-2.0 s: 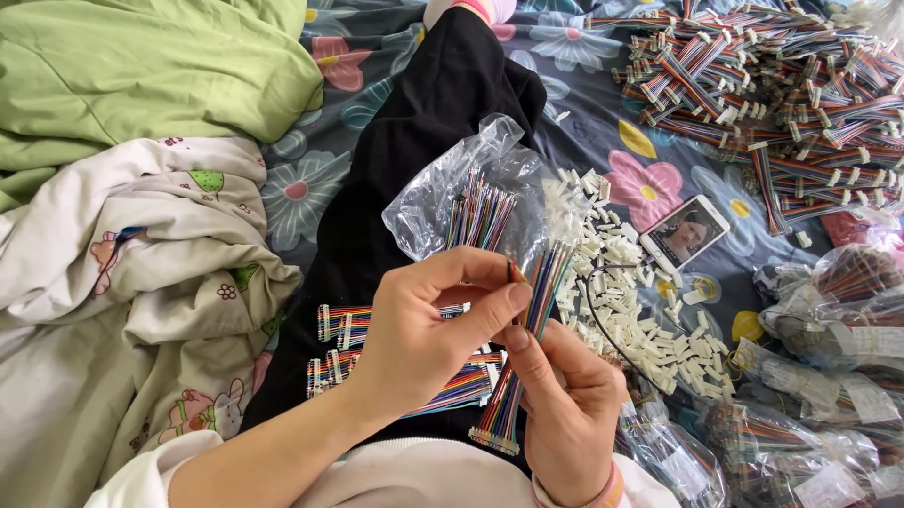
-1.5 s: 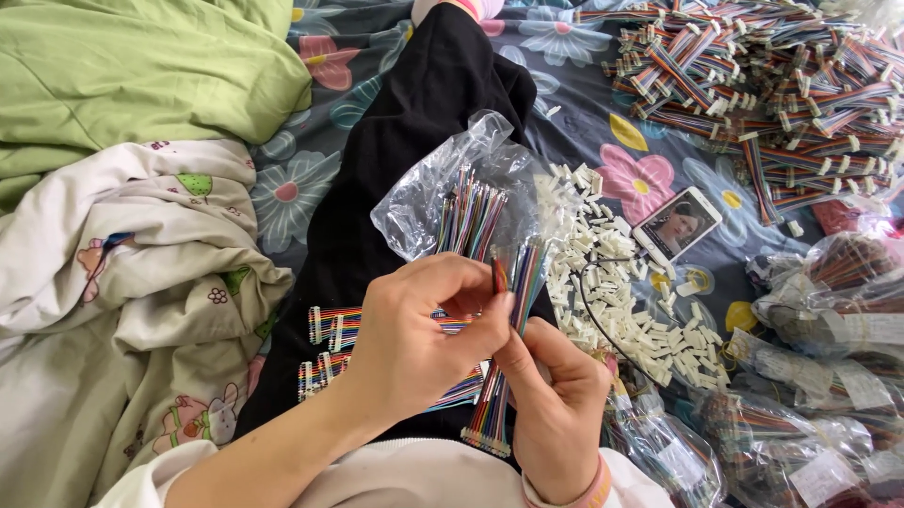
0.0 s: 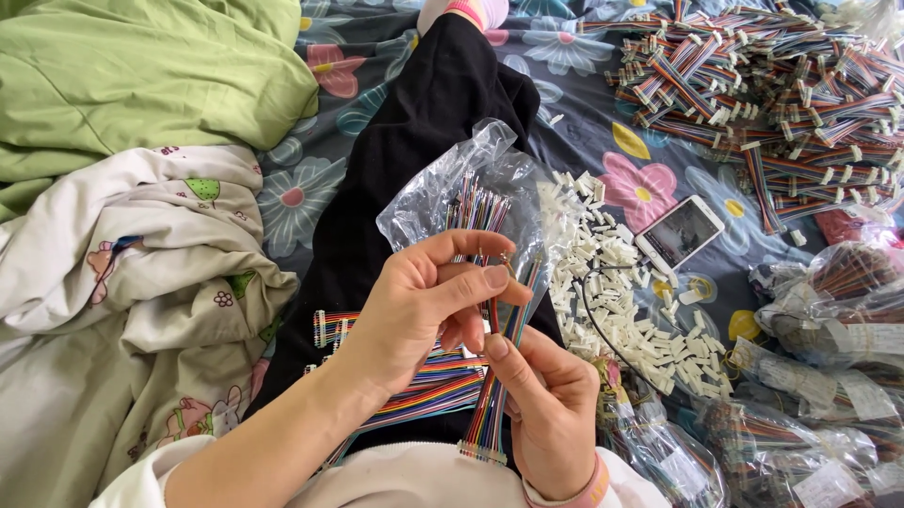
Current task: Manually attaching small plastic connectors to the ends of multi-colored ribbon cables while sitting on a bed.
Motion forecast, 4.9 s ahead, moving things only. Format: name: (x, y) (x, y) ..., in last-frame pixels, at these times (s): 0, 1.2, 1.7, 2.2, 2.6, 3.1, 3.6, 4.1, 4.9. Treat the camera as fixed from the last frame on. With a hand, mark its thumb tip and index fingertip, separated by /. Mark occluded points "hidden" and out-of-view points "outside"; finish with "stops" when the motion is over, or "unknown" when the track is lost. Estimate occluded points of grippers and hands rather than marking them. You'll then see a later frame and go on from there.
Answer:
rainbow ribbon cable: (501, 361) (513, 394) (516, 390) (504, 382) (510, 362) (494, 364) (491, 353) (490, 355) (455, 398)
left hand: (503, 275)/(511, 254) (488, 353)/(510, 349) (497, 316)/(519, 312) (494, 306)/(498, 312) (510, 342)/(539, 322) (513, 313)/(531, 316) (517, 306)/(532, 314) (509, 304)/(533, 311) (533, 376)/(533, 394)
right hand: (494, 344)/(476, 331) (500, 401)/(480, 409) (508, 382)/(482, 393) (490, 376)/(467, 384) (504, 358)/(489, 361) (481, 357)/(468, 370) (482, 354)/(470, 359) (480, 358)/(462, 357) (558, 346)/(538, 349)

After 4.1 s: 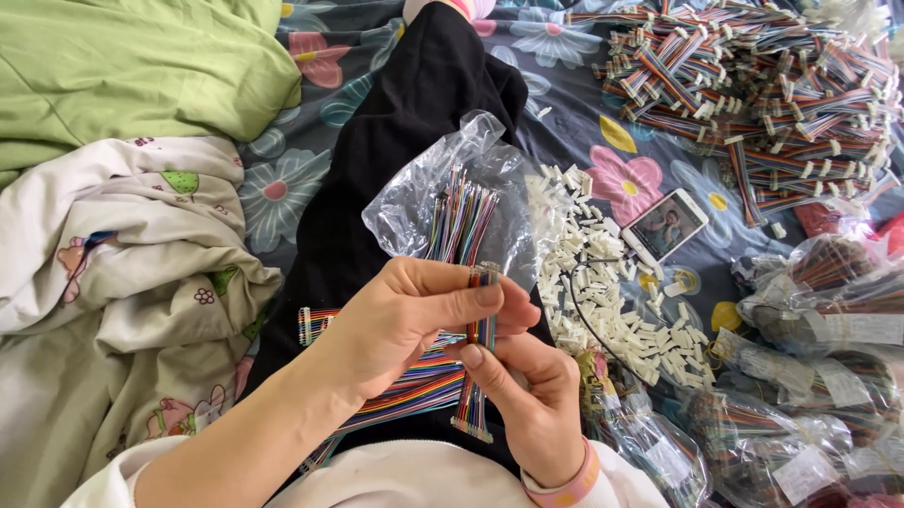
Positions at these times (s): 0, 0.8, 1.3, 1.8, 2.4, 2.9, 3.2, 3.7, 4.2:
rainbow ribbon cable: (479, 349) (444, 392) (434, 390) (436, 394) (442, 391) (436, 398) stops
left hand: (498, 298)/(522, 304) (523, 369)/(522, 387) (511, 366)/(513, 379) (518, 369)/(510, 387) (518, 364)/(518, 381) (513, 363)/(524, 372) (520, 368)/(524, 383) (517, 365)/(525, 382) (518, 356)/(527, 377)
right hand: (469, 352)/(451, 351) (547, 339)/(527, 342) (534, 339)/(507, 346) (515, 342)/(495, 339) (521, 332)/(501, 332) (537, 325)/(540, 390) (520, 336)/(498, 348) (531, 328)/(499, 342) (533, 324)/(537, 381)

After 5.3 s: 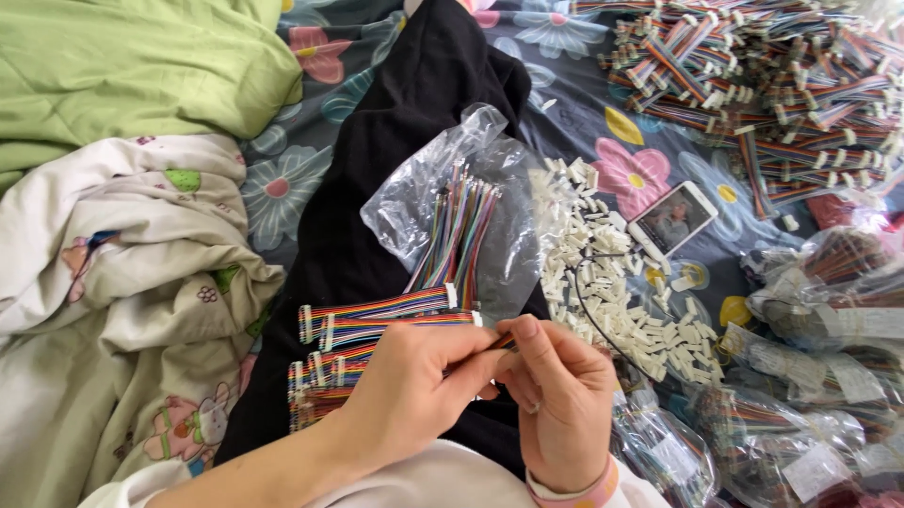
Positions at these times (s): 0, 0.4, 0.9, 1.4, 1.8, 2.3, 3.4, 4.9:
rainbow ribbon cable: (438, 384) (435, 381) (430, 388) (429, 392) (422, 365) (390, 394) (386, 399) (379, 392)
handful of white plastic connectors: (543, 404) (544, 405) (541, 407) (536, 412) (539, 366) (513, 389) (538, 426) (526, 395)
small white plastic connector: hidden hidden hidden hidden hidden (492, 342) (491, 384) (475, 382)
left hand: (498, 354)/(487, 389) (500, 344)/(500, 365) (496, 345)/(487, 381) (504, 357)/(495, 389) (486, 312)/(496, 321) (465, 375)/(466, 396) (465, 404)/(460, 422) (457, 392)/(438, 402)
right hand: (527, 325)/(501, 330) (552, 318)/(500, 315) (529, 326)/(515, 362) (518, 332)/(494, 334) (559, 318)/(532, 296) (504, 343)/(486, 317) (498, 392)/(479, 364) (476, 389)/(468, 376)

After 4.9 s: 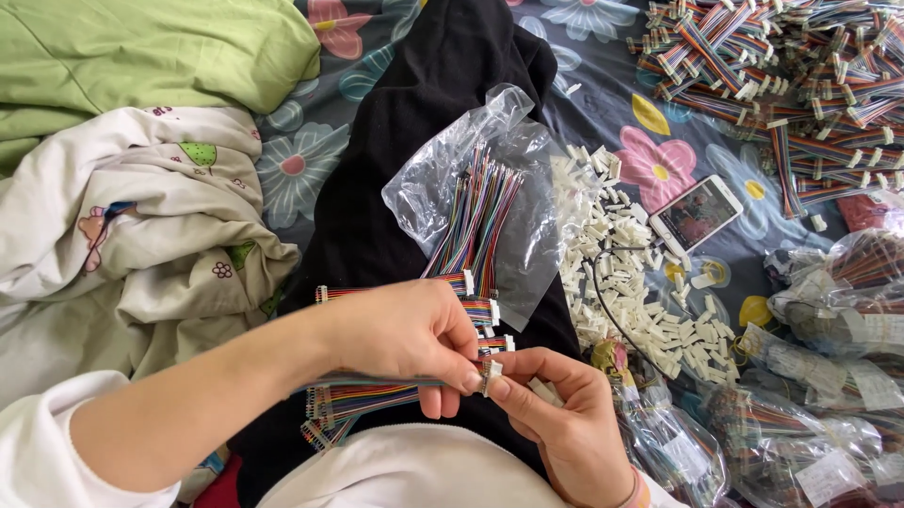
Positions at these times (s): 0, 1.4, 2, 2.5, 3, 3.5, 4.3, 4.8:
rainbow ribbon cable: (395, 381) (399, 394) (384, 370) (392, 363) (396, 357) (398, 358) (398, 367) (422, 313)
left hand: (476, 386)/(456, 396) (474, 372)/(456, 398) (473, 364)/(429, 388) (481, 359)/(441, 373) (465, 363)/(433, 374) (472, 370)/(433, 373) (472, 383)/(434, 386) (457, 325)/(449, 310)
right hand: (493, 383)/(485, 370) (489, 391)/(485, 377) (488, 381)/(486, 376) (492, 380)/(489, 374) (490, 376)/(492, 375) (499, 370)/(491, 361) (496, 373)/(486, 362) (464, 281)/(495, 302)

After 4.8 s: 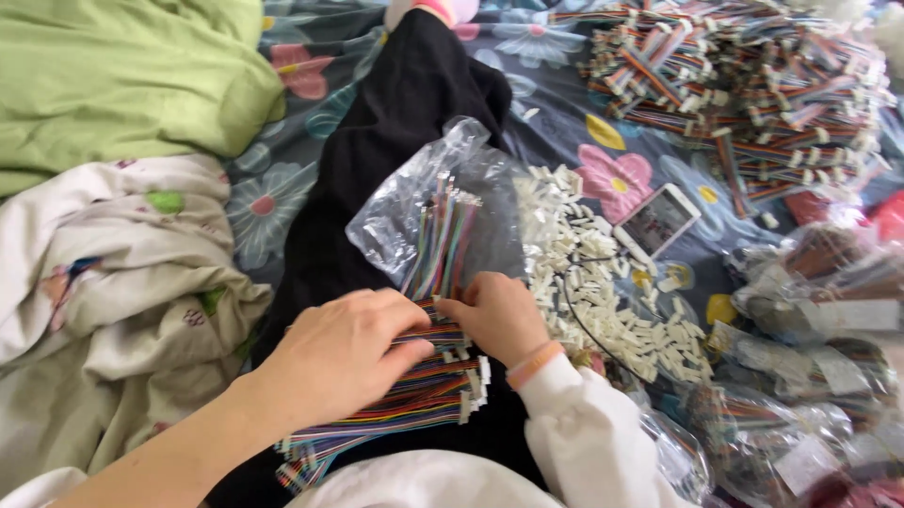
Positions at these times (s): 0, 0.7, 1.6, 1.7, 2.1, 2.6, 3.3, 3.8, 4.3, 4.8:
rainbow ribbon cable: hidden (485, 245) (499, 237) (498, 235) (504, 224) (488, 234) (446, 260) (428, 280) (435, 397) (430, 397)
handful of white plastic connectors: hidden hidden hidden hidden (539, 320) (532, 338) (520, 369) (506, 389) hidden hidden
left hand: (430, 347)/(422, 333) (431, 386)/(405, 374) (504, 295)/(483, 275) (510, 310)/(498, 269) (516, 236)/(486, 269) (502, 314)/(528, 303) (466, 255)/(484, 277) (405, 200)/(435, 206) (508, 358)/(515, 369) (507, 358)/(516, 367)
right hand: (438, 303)/(470, 320) (491, 265)/(487, 292) (519, 275)/(505, 285) (521, 275)/(507, 284) (540, 261)/(488, 261) (491, 320)/(486, 353) (472, 348)/(468, 371) (454, 371)/(445, 384) (524, 321)/(496, 318) (538, 321)/(499, 329)

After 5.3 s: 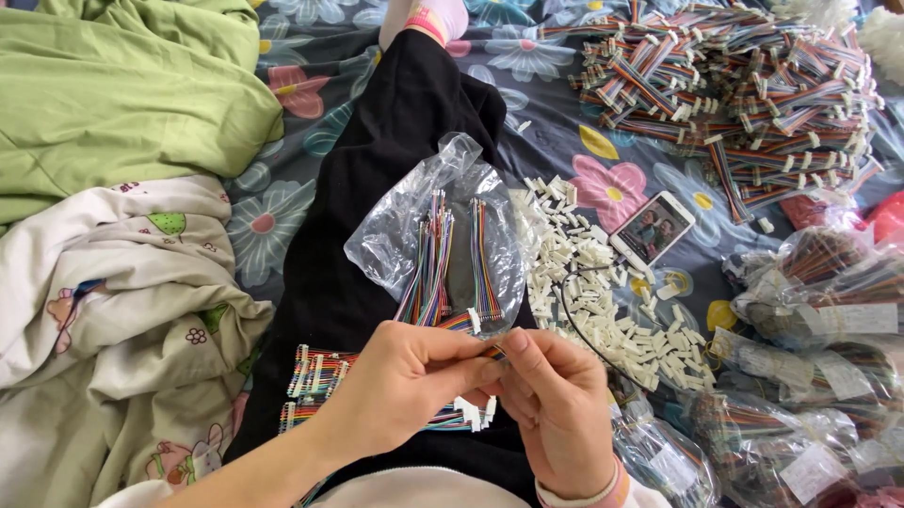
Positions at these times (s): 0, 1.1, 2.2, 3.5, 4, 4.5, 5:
rainbow ribbon cable: (417, 409) (375, 434) (377, 426) (374, 419) stops
small white plastic connector: hidden (462, 389) (481, 412) stops
left hand: (501, 372)/(518, 367) (454, 418)/(454, 440) (452, 423)/(438, 445) (449, 420)/(435, 440) (448, 420)/(433, 434) stops
right hand: (515, 340)/(497, 353) (464, 405)/(450, 376) (488, 412)/(474, 401) stops

